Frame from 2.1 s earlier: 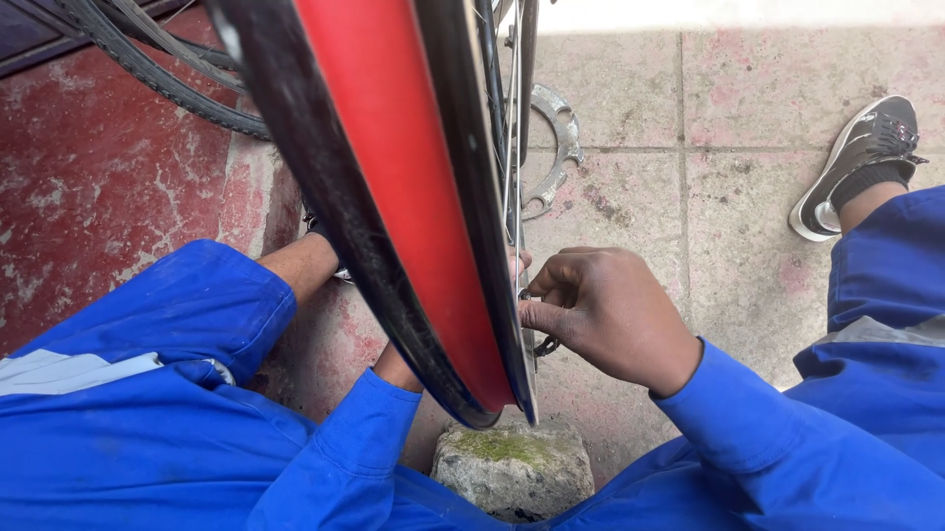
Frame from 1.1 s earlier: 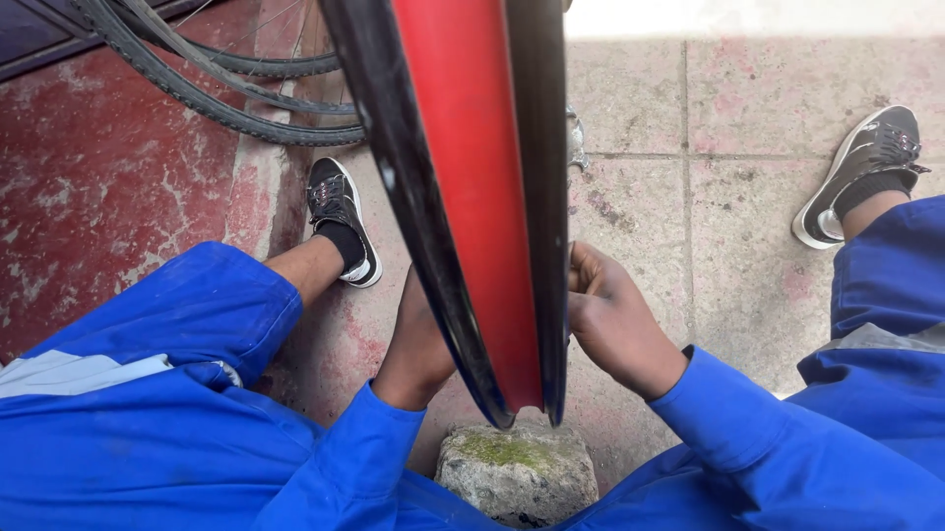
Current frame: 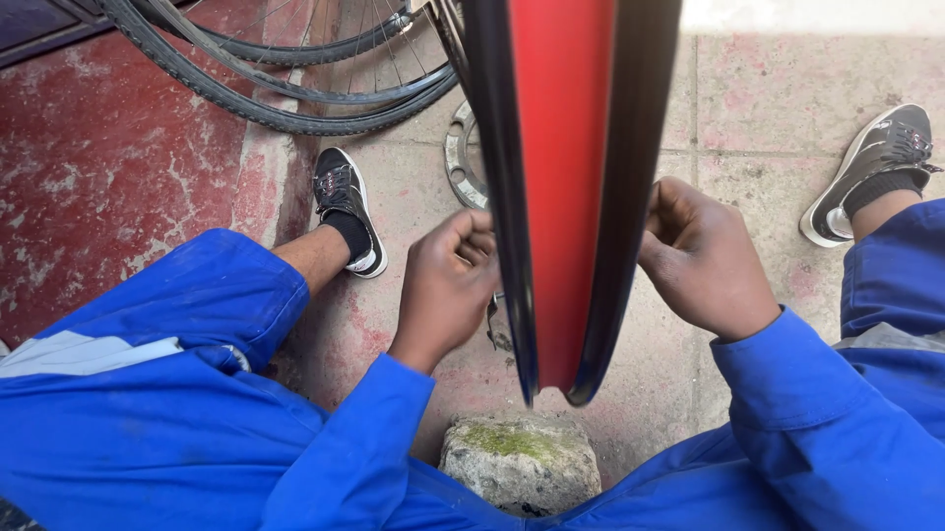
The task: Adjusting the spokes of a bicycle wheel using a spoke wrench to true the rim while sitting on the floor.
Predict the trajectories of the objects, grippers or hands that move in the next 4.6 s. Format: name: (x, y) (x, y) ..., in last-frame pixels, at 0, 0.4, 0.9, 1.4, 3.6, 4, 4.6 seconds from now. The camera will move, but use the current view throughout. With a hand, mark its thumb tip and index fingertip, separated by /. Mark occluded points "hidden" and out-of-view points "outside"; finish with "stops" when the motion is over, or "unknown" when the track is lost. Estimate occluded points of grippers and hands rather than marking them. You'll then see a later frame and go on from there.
bicycle wheel with red rim tape: (561, 162) (620, 146) (592, 147) (601, 147) (625, 182) (625, 182) (640, 191)
round metal spoke wrench: hidden hidden hidden (600, 239) (636, 257) stops
left hand: (510, 258)/(512, 244) (480, 227)/(487, 229) (480, 231)/(492, 229) (482, 233)/(495, 228) unknown
right hand: (630, 237)/(634, 234) (631, 241)/(622, 226) (628, 231)/(605, 233) (603, 233)/(609, 248) (633, 255)/(624, 248) (639, 250)/(625, 247) (636, 263)/(624, 251)

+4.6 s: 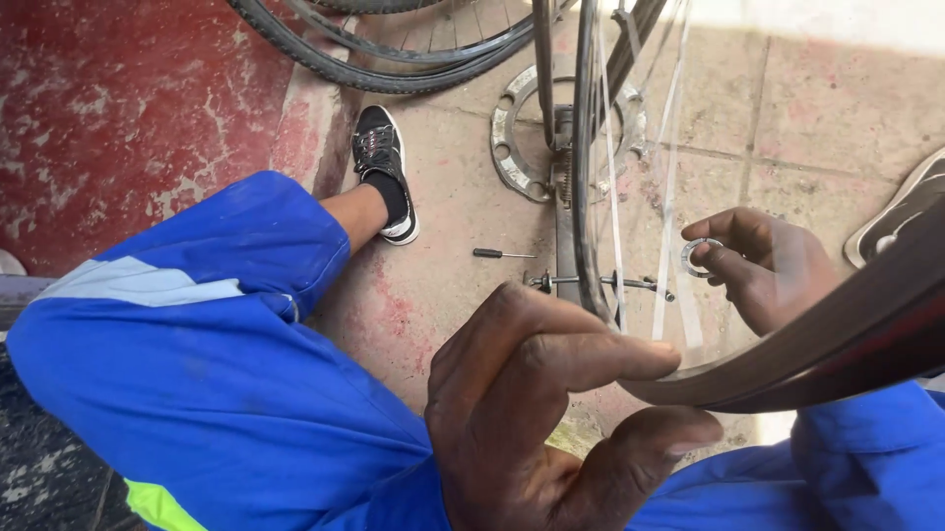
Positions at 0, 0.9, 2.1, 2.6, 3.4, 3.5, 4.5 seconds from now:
left hand: (715, 429)/(665, 366) (713, 432)/(678, 396) (707, 428)/(655, 402) (583, 366)/(580, 346) (598, 387)/(589, 367) (599, 382)/(586, 367) (601, 374)/(573, 340)

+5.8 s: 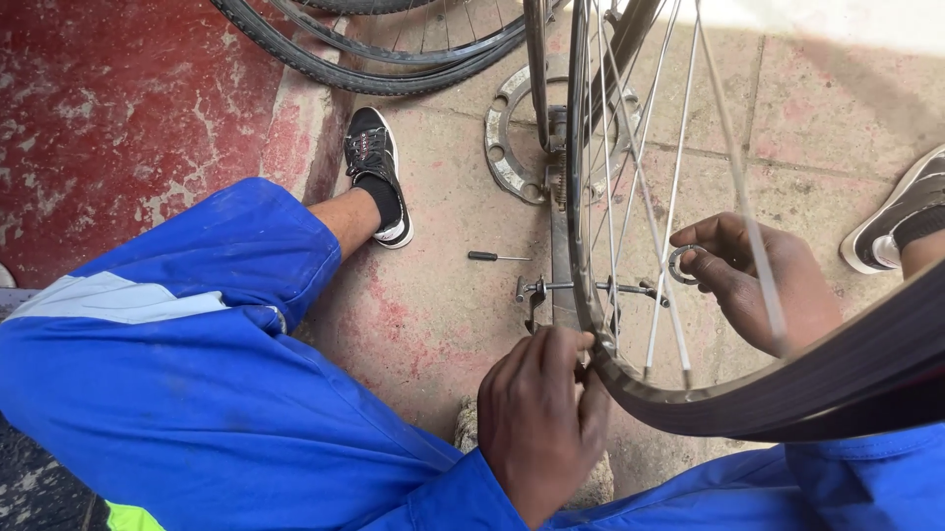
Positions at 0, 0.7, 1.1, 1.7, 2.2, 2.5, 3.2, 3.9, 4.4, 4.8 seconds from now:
round metal spoke wrench: (685, 264) (687, 265) (682, 264) (681, 264) (679, 266) (684, 268) (676, 271) (670, 274) (632, 276) (609, 276)
left hand: (591, 382)/(583, 343) (610, 386)/(596, 345) (580, 353)/(573, 326) (588, 364)/(579, 322) (585, 353)/(575, 323) (586, 360)/(579, 329) (602, 391)/(585, 341) (596, 383)/(586, 359) stops
right hand: (688, 261)/(676, 253) (685, 262)/(680, 255) (684, 264)/(673, 249) (686, 265)/(676, 249) (683, 266)/(671, 253) (686, 268)/(674, 257) (678, 267)/(666, 258) (661, 272)/(659, 266) (642, 288)/(633, 260) (606, 292)/(608, 261)

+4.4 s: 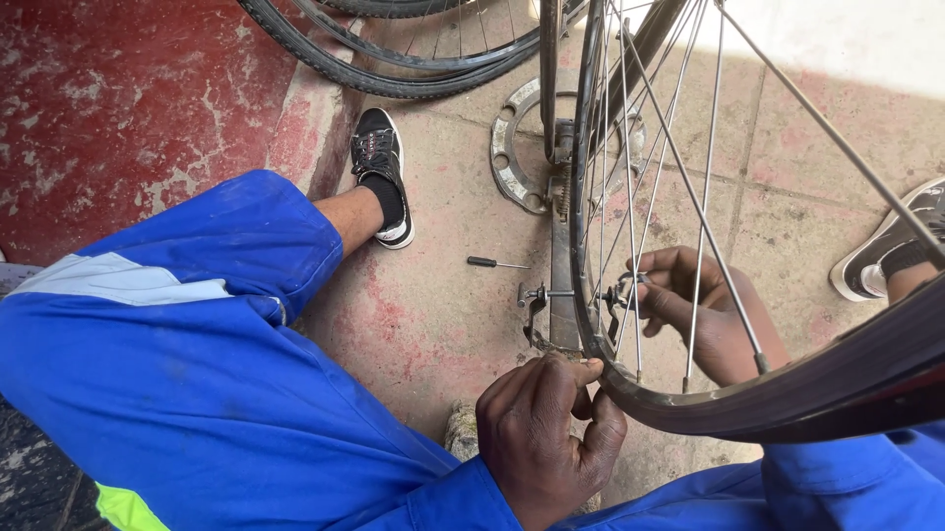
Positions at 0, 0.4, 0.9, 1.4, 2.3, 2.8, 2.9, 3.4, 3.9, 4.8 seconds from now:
bicycle wheel with red rim tape: (723, 199) (724, 197) (722, 193) (724, 193) (728, 182) (725, 172) (724, 170) (723, 174) stops
round metal spoke wrench: (632, 288) (610, 287) (607, 284) (607, 289) (610, 295) (598, 299) (601, 297) (607, 297) (618, 267) (655, 277)
left hand: (597, 396)/(593, 374) (598, 397)/(594, 371) (596, 397)/(595, 377) (601, 397)/(598, 384) (652, 376)/(588, 272) (627, 353)/(588, 270) (623, 349)/(593, 275) (618, 356)/(593, 276) (610, 358)/(575, 279) (592, 375)/(585, 338)
right hand: (641, 300)/(634, 273) (608, 302)/(610, 272) (602, 304)/(600, 282) (603, 308)/(600, 285) (627, 316)/(616, 283) (611, 320)/(610, 290) (613, 318)/(607, 287) (611, 307)/(607, 288) (629, 280)/(627, 249) (658, 274)/(658, 262)

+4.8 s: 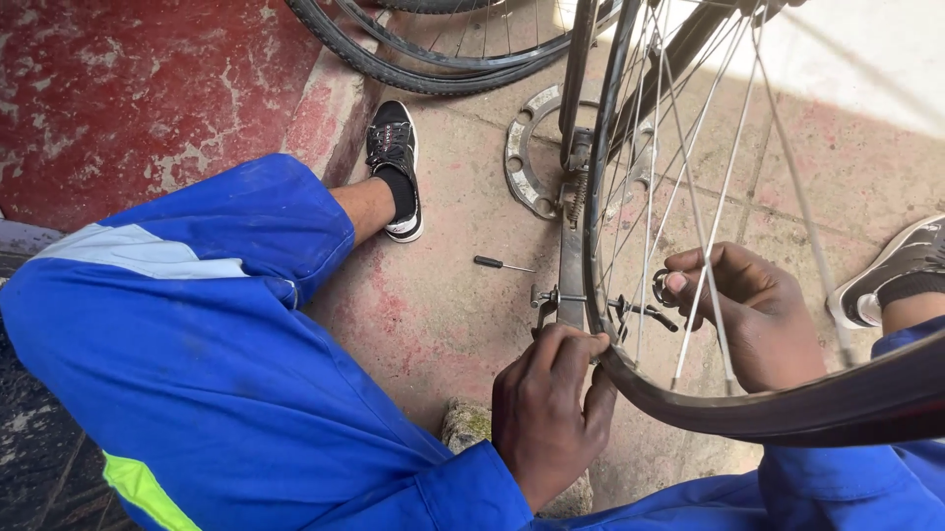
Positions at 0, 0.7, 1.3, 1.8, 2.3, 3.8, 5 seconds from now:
bicycle wheel with red rim tape: (741, 199) (747, 200) (741, 200) (741, 200) (730, 196) (696, 211) (706, 207)
round metal spoke wrench: (669, 288) (683, 293) (691, 285) (690, 288) (696, 285) (714, 297) (718, 292)
left hand: (603, 377)/(601, 341) (601, 389)/(583, 364) (586, 323)/(570, 336) (590, 323)/(577, 336) (602, 167)/(605, 170) (587, 148)/(595, 173) (605, 169)/(601, 171)
right hand: (673, 285)/(673, 273) (688, 286)/(688, 276) (687, 284)/(696, 266) (692, 285)/(689, 267) (697, 284)/(703, 266) (724, 285)/(733, 273) (734, 281)/(738, 265)

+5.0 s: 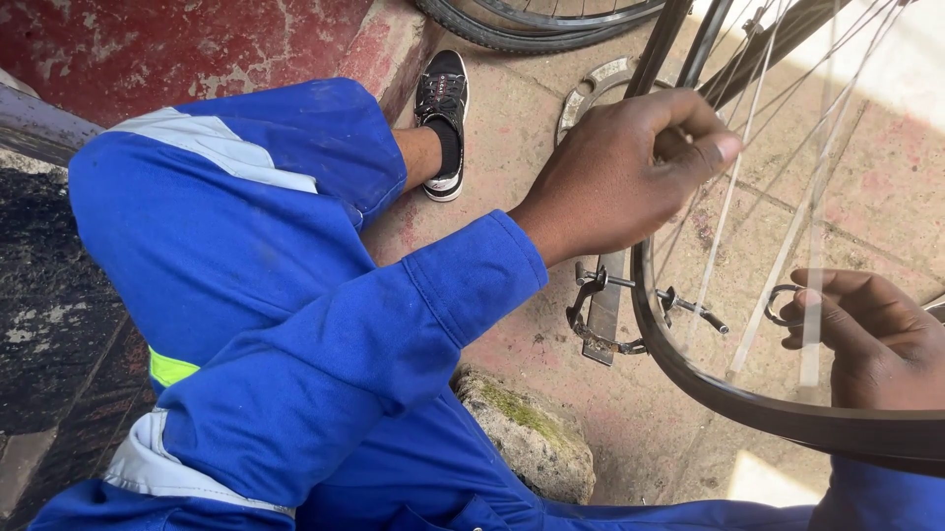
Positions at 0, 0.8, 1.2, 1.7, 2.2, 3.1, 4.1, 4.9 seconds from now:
round metal spoke wrench: (784, 304) (776, 304) (778, 305) (780, 309) (774, 305) (753, 301) (691, 283) (682, 283)
left hand: (724, 147)/(710, 152) (732, 157)/(782, 133) (693, 169)/(682, 175) (672, 188)/(681, 173) (693, 211)/(690, 204) (654, 200)/(677, 159) (705, 232)/(702, 246) (710, 233)/(703, 248)
right hand: (805, 295)/(811, 279) (804, 295)/(807, 282) (800, 297)/(808, 288) (799, 298)/(807, 287) (797, 295)/(802, 284) (777, 298)/(781, 284) (698, 300)/(702, 270) (689, 298)/(699, 274)

